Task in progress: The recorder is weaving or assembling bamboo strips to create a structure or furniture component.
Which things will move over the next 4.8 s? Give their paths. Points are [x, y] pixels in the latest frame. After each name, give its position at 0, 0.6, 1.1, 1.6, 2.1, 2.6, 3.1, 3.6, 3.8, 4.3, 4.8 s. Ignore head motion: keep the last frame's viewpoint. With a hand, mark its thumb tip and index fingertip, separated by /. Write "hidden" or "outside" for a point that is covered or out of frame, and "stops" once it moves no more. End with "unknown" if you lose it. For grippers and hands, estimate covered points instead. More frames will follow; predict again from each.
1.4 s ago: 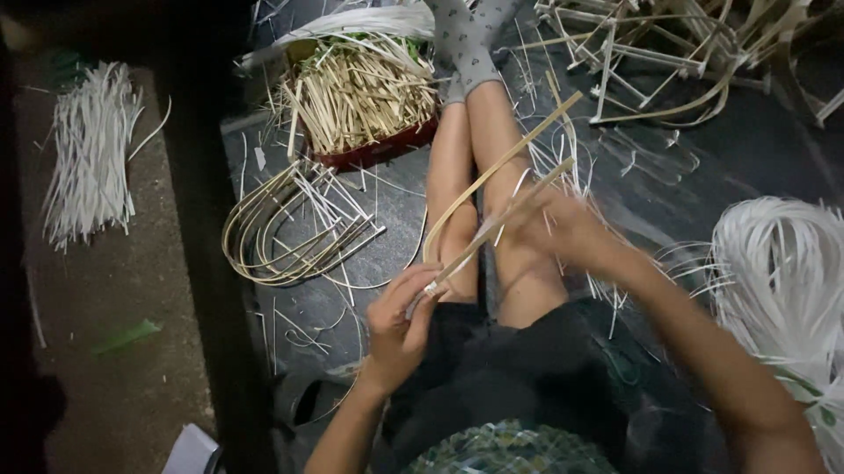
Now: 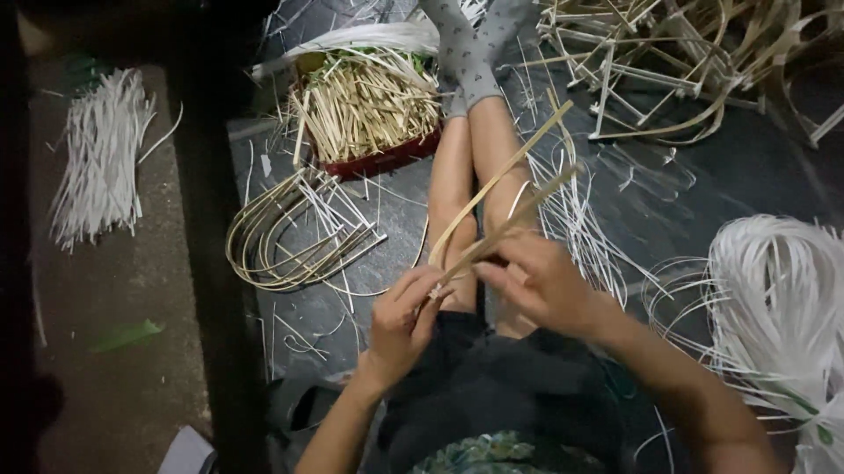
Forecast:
bent bamboo strip frame: [464, 259] [480, 272] [483, 279] [454, 213] [449, 212] [454, 260] [452, 223] [433, 216] [427, 215] [415, 205] [395, 204]
long white binding strip: [439, 291] [447, 302] [492, 313] [468, 294] [465, 267] [457, 279] [454, 278] [457, 238] [471, 234] [440, 242] [447, 288]
left hand: [438, 287]/[441, 272] [452, 305]/[464, 273] [459, 302]/[472, 276] [465, 312]/[472, 295] [454, 299]/[460, 278] [438, 282]/[432, 266] [452, 297]/[452, 279] [431, 282]/[429, 265] [409, 272]/[406, 260] [406, 247]/[403, 228] [413, 305]/[416, 291]
right hand: [483, 267]/[472, 253] [462, 271]/[470, 266] [494, 340]/[508, 319] [467, 285]/[486, 277] [471, 257]/[492, 245] [485, 287]/[475, 284] [451, 265]/[456, 256] [516, 191]/[525, 175] [600, 158]/[596, 141] [478, 258]/[468, 257] [516, 262]/[527, 244]

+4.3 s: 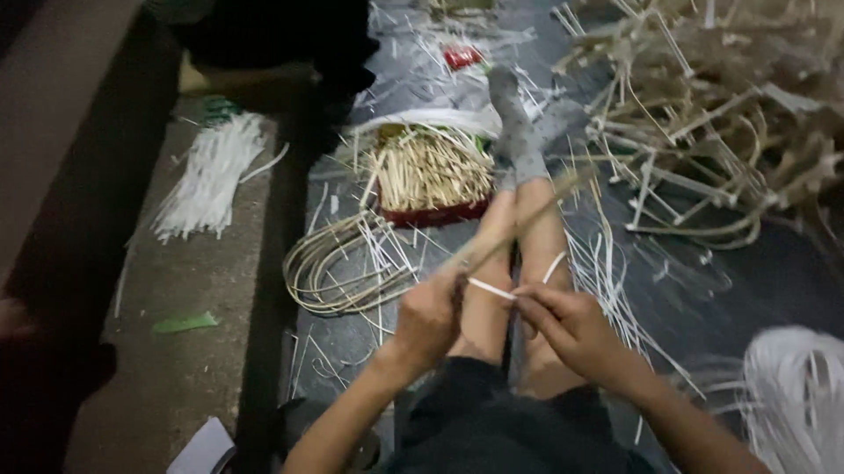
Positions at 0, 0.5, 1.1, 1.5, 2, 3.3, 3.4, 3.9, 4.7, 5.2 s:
bent bamboo strip frame: [475, 253] [466, 243] [471, 232] [483, 283] [495, 297] [490, 295] [494, 309] [481, 305] [379, 250] [490, 260]
long white binding strip: [492, 288] [500, 319] [531, 317] [502, 368] [510, 372] [502, 331] [521, 360] [499, 360] [525, 332] [553, 374]
left hand: [460, 288]/[462, 270] [466, 331]/[472, 318] [477, 347]/[491, 324] [457, 299]/[456, 288] [459, 310]/[459, 298] [461, 319]/[460, 302] [470, 320]/[472, 305] [450, 325]/[459, 303] [353, 272]/[356, 256] [459, 296]/[473, 283]
right hand: [524, 307]/[514, 307] [564, 304]/[575, 292] [602, 281]/[597, 282] [544, 462]/[535, 463] [544, 449]/[540, 460] [529, 380]/[528, 395] [550, 429]/[548, 442] [517, 399]/[531, 427] outside [596, 346]/[595, 314]

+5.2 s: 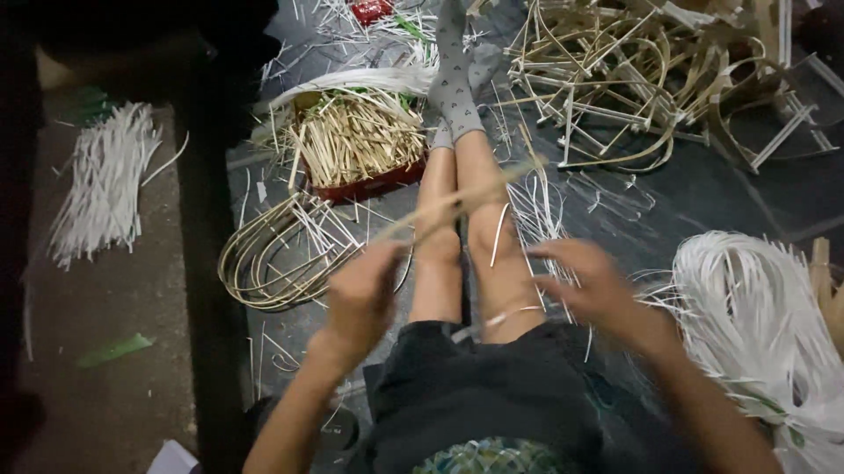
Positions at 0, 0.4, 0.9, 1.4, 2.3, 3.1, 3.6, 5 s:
bent bamboo strip frame: [415, 220] [431, 256] [416, 258] [419, 263] [383, 256] [371, 259] [380, 267] [371, 274]
long white binding strip: [494, 320] [437, 303] [431, 315] [433, 325] [407, 281] [419, 302] [469, 300] [380, 341]
left hand: [391, 263]/[401, 247] [409, 281]/[417, 253] [389, 288]/[399, 252] [394, 294]/[402, 258] [371, 300]/[372, 284] [354, 289]/[353, 277] [350, 280]/[350, 270] [350, 312]/[353, 283]
right hand: [534, 283]/[529, 252] [464, 339]/[444, 329] [474, 359]/[460, 364] [467, 382]/[464, 380] [428, 286]/[424, 285] [448, 307]/[457, 315] [548, 261]/[547, 238] [407, 383]/[410, 385]

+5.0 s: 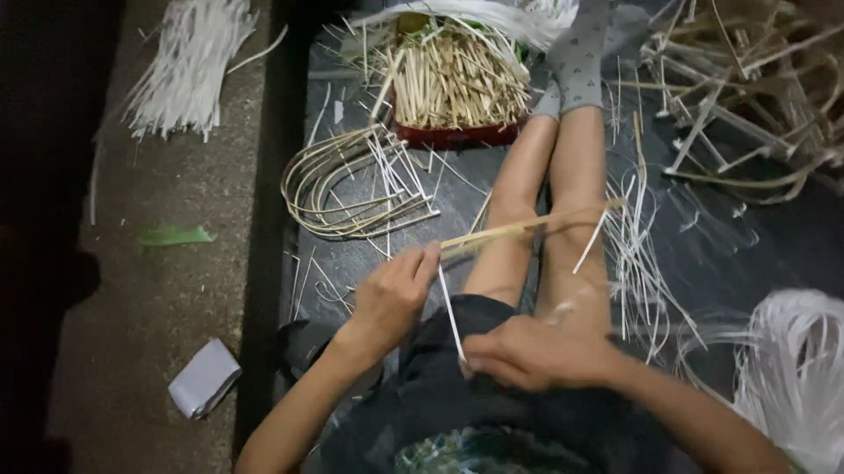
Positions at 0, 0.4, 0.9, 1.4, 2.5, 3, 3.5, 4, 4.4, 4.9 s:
bent bamboo strip frame: [455, 242] [451, 246] [451, 242] [457, 245] [445, 237] [449, 237] [395, 236] [463, 219] [458, 216] [448, 223]
long white binding strip: [451, 316] [456, 307] [452, 313] [456, 318] [491, 256] [500, 249] [533, 268] [494, 289] [590, 291] [594, 304]
left hand: [422, 275]/[434, 246] [427, 281]/[437, 254] [424, 273]/[437, 249] [433, 275]/[440, 254] [470, 299]/[471, 283] [473, 307]/[479, 286] [358, 217]/[364, 208] [482, 295]/[498, 255] [464, 279]/[482, 255] [454, 280]/[470, 258]
right hand: [474, 369]/[474, 371] [480, 322]/[476, 326] [474, 343]/[470, 350] [477, 342]/[475, 343] [515, 227]/[506, 238] [524, 209]/[514, 230] [772, 337]/[784, 344] [508, 320]/[499, 306] [507, 289]/[497, 288] [498, 321]/[494, 330]

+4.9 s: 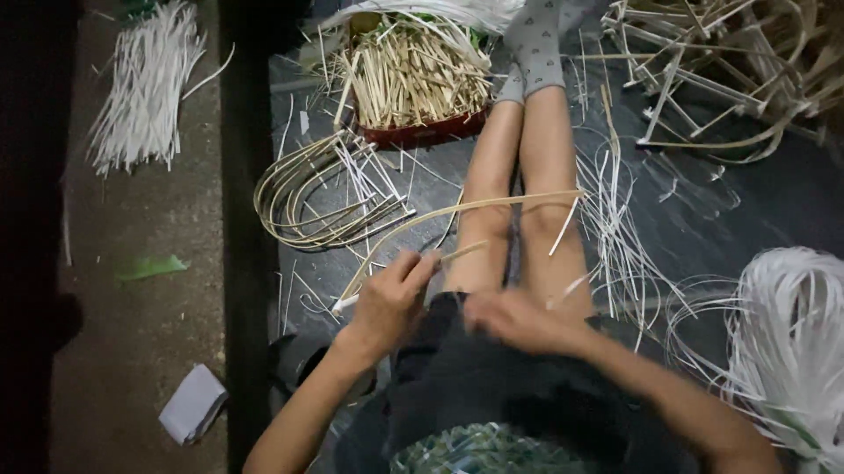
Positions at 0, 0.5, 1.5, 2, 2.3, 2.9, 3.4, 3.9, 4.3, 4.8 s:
bent bamboo strip frame: [411, 222] [411, 225] [413, 233] [417, 213] [412, 222] [409, 225] [418, 217] [425, 218] [417, 216] [430, 235]
long white binding strip: [567, 290] [454, 313] [461, 311] [478, 303] [547, 295] [483, 299] [480, 268] [488, 265] [507, 292] [487, 338]
left hand: [423, 279]/[436, 256] [448, 290]/[441, 261] [444, 287]/[444, 257] [453, 296]/[463, 273] [439, 292]/[449, 264] [445, 286]/[453, 267] [466, 303]/[467, 289] [470, 306]/[474, 287] [460, 311]/[475, 283] [428, 266]/[431, 259]
right hand: [477, 315]/[474, 324] [472, 333]/[475, 347] [481, 355]/[479, 359] [496, 311]/[485, 312] [479, 302]/[481, 316] [489, 312]/[482, 284] [497, 233]/[490, 239] [502, 236]/[493, 251] [502, 253]/[495, 265] [527, 391]/[537, 421]

